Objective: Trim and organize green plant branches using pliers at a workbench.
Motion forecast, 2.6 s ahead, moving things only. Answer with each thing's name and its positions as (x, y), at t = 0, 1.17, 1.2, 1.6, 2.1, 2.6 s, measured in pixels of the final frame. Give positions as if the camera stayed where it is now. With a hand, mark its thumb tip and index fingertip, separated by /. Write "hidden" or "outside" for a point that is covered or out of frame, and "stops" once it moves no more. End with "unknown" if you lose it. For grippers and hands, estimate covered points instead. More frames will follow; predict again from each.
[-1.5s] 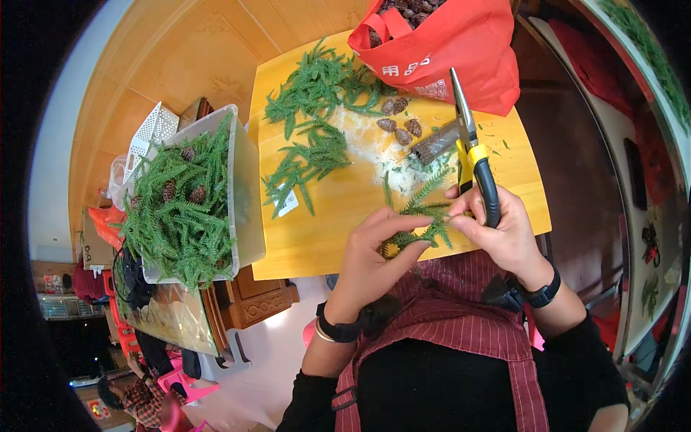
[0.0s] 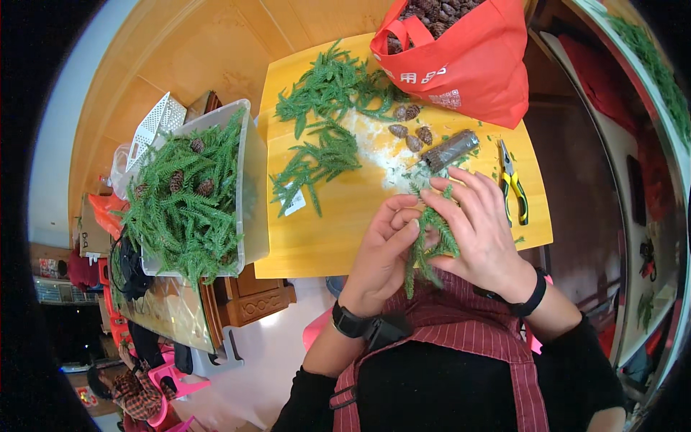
green pine sprig: (429, 235) (413, 232) (408, 231) (402, 220) stops
left hand: (418, 226)/(414, 199) (402, 227)/(401, 208) (398, 225)/(396, 207) (358, 196)/(356, 188) (389, 143)/(392, 124) (396, 136)/(399, 131)
right hand: (444, 254)/(432, 198) (438, 244)/(422, 201) (437, 234)/(422, 195) (418, 162)/(414, 157) (432, 110)/(428, 108) (502, 140)/(496, 131)

